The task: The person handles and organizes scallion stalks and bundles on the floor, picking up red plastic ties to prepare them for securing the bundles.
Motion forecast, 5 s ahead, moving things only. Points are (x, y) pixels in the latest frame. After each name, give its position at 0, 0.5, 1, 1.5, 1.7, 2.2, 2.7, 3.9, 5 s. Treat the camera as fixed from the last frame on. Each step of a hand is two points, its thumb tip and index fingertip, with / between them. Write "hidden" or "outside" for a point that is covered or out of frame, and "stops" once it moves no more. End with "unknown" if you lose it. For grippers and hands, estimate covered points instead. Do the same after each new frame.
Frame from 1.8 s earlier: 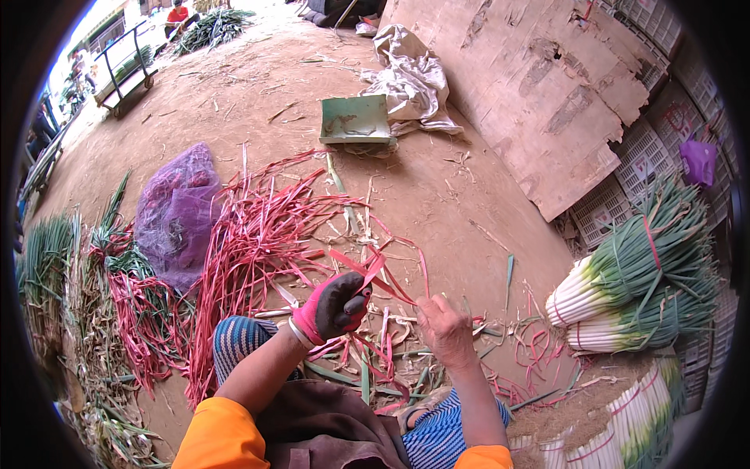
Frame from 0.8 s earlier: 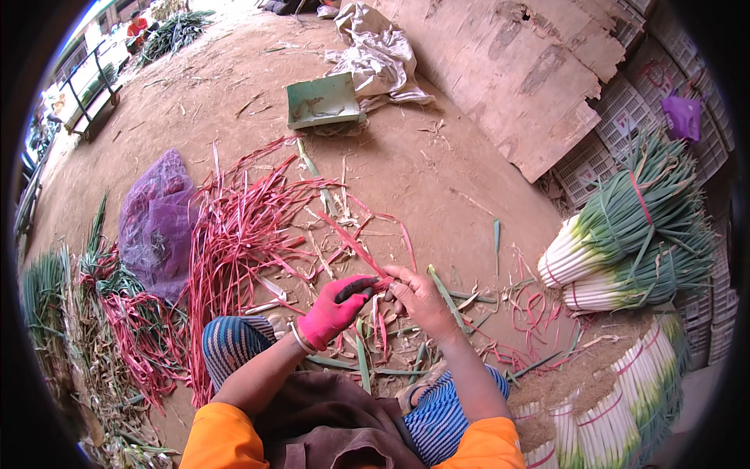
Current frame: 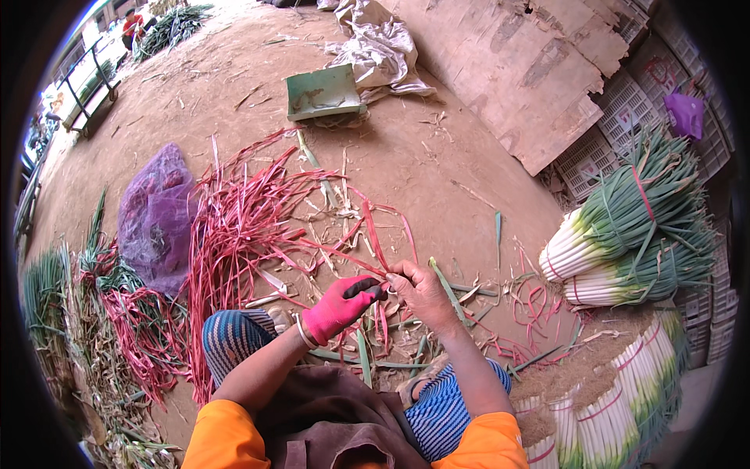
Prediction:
red plastic tie: (380, 272) (375, 280) (376, 292) (373, 282) (376, 280) (384, 288) (393, 294) (371, 278) (373, 295)
left hand: (377, 294)/(387, 286) (383, 320)/(381, 313) (384, 332)/(384, 325) (378, 290)/(384, 281) (367, 269)/(377, 267) (372, 293)/(388, 277) (373, 306)/(388, 302) (368, 286)/(375, 276) (378, 304)/(389, 302)
right hand: (391, 278)/(386, 274) (384, 293)/(386, 286) (377, 300)/(379, 292) (386, 278)/(381, 275) (385, 283)/(375, 280) (388, 287)/(381, 284) (376, 301)/(378, 285) (380, 287)/(375, 278) (384, 300)/(386, 313)

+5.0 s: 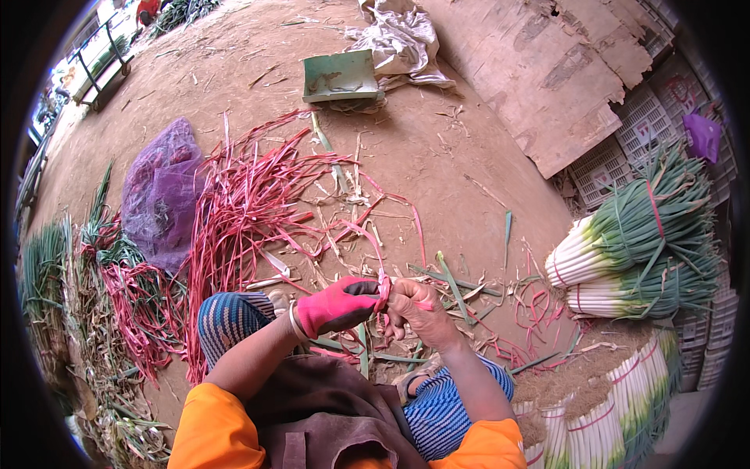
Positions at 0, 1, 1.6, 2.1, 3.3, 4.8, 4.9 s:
red plastic tie: (383, 287) (392, 283) (417, 293) (389, 280) (378, 285) (174, 327) hidden
thin red plastic strip: hidden hidden hidden hidden hidden (419, 232) (429, 250)
left hand: (387, 297)/(398, 296) (374, 293)/(384, 305) (383, 305)/(390, 327) (341, 301)/(344, 291) (361, 289)/(383, 257) (190, 334)/(186, 335) (192, 310)/(190, 308)
right hand: (395, 294)/(394, 307) (439, 264)/(410, 289) (469, 250)/(473, 268) (451, 254)/(456, 273) (400, 297)/(383, 301) (452, 254)/(451, 246) (490, 284)/(489, 280)

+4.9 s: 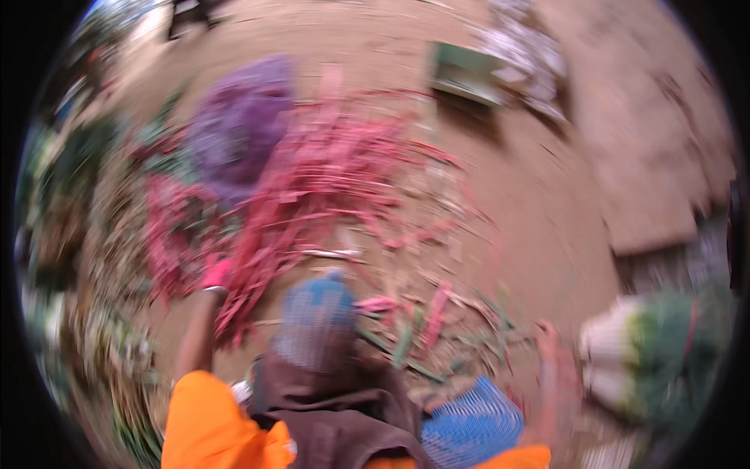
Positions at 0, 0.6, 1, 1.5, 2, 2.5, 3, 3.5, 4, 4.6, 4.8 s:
red plastic tie: hidden (554, 357) (544, 367) (564, 324) (525, 304) (500, 286) (490, 295) (488, 309) (514, 290) (494, 298) (481, 312)
thin red plastic strip: (498, 279) (497, 361) (493, 361) hidden hidden hidden hidden hidden hidden hidden hidden
left hand: (237, 257)/(236, 254) (448, 309)/(444, 300) (396, 305)/(390, 304) (462, 323)/(455, 324) (509, 267)/(527, 276) (455, 204)/(462, 214) (464, 207)/(472, 228) (468, 235)/(467, 242) (452, 238)/(451, 248) (473, 228)/(495, 230) (449, 214)/(467, 223)
right hand: (539, 331)/(539, 327) (515, 382)/(521, 381) (525, 369)/(534, 370) (545, 335)/(543, 335) (521, 315)/(514, 313) (524, 326)/(519, 323) (506, 335)/(507, 325) (513, 338)/(515, 327) (538, 336)/(539, 336) (481, 323)/(478, 324) (471, 328)/(473, 324)

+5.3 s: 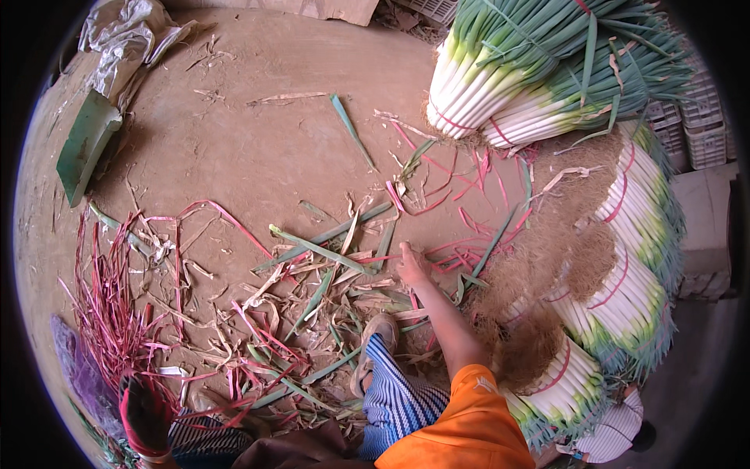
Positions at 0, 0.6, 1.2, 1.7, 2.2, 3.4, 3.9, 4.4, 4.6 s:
red plastic tie: (205, 420) (213, 417) (206, 431) (161, 444) hidden hidden hidden hidden hidden
long red plastic tie: (439, 252) (410, 246) hidden hidden hidden (326, 254) (337, 235) stops
wide red plastic tie: hidden hidden hidden hidden hidden (476, 244) (465, 255) (458, 261) (457, 259)
left hand: (128, 380)/(135, 382) (142, 376)/(150, 384) (151, 395)/(157, 389) (123, 423)/(125, 408) (127, 424)/(124, 417) (234, 414)/(226, 410) (219, 390)/(215, 383) (222, 395)/(217, 392) (223, 395)/(218, 391)
right hand: (399, 259)/(402, 251) (361, 214)/(364, 217) (57, 306)/(71, 320) (103, 367)/(108, 359) (116, 413)/(124, 407) (407, 221)/(408, 204) (445, 250)/(453, 250) (445, 266)/(457, 266) (439, 260)/(448, 261)

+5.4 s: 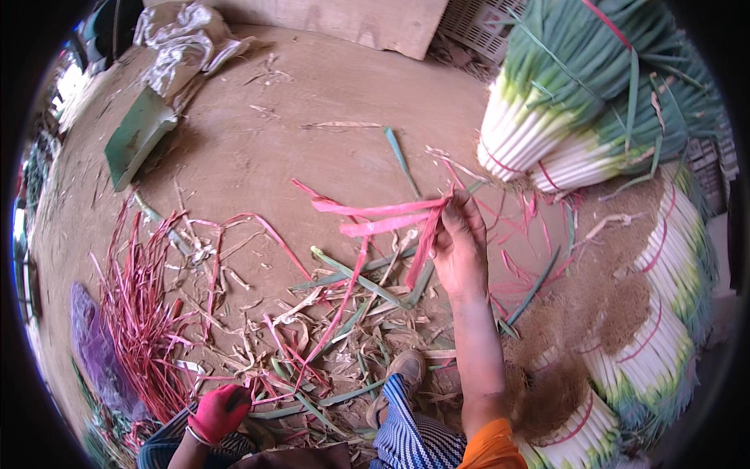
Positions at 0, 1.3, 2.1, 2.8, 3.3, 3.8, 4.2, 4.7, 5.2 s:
long red plastic tie: (357, 267) (283, 332) (323, 301) stops
wide red plastic tie: (410, 213) (103, 430) (227, 458) hidden outside (145, 413) (150, 404) (126, 394) (126, 401)
left hand: (249, 407)/(246, 397) (73, 378)/(79, 387) (149, 420)/(166, 429) (118, 419)/(135, 422) (197, 440)/(209, 436) (188, 419)/(200, 414) (152, 409)/(163, 410) (145, 403)/(155, 402) (122, 396)/(130, 394)
right hand: (453, 207)/(445, 204) (300, 330)/(290, 322) (445, 364)/(434, 388) (167, 389)/(179, 369) (149, 405)/(157, 401) (265, 224)/(244, 248) (365, 183)/(342, 200) (368, 168)/(348, 197) (372, 184)/(351, 208)

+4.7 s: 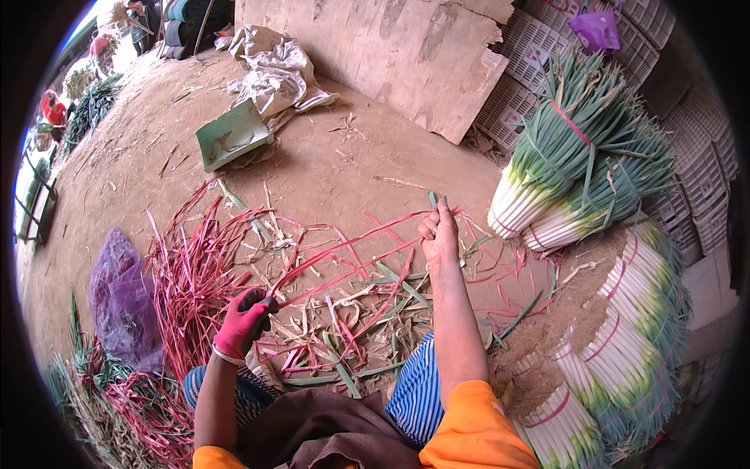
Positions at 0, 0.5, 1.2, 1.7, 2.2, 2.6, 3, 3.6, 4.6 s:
wide red plastic tie: (352, 243) (342, 251) (294, 282) (278, 289) (286, 270) (290, 276) (300, 274) (282, 262) (289, 276)
left hand: (267, 300)/(271, 305) (250, 288)/(254, 292) (260, 289)/(262, 285) (263, 282)/(267, 286) (271, 297)/(277, 285) (277, 285)/(290, 284) (289, 298)/(297, 293) (270, 279)/(278, 281) (285, 295)/(284, 282)
right hand: (449, 198)/(439, 208) (447, 206)/(437, 214) (402, 217)/(415, 194) (288, 299)/(284, 292) (304, 271)/(297, 272) (294, 286)/(289, 279) (303, 276)/(304, 275) (310, 274)/(306, 279) (303, 292)/(299, 277)

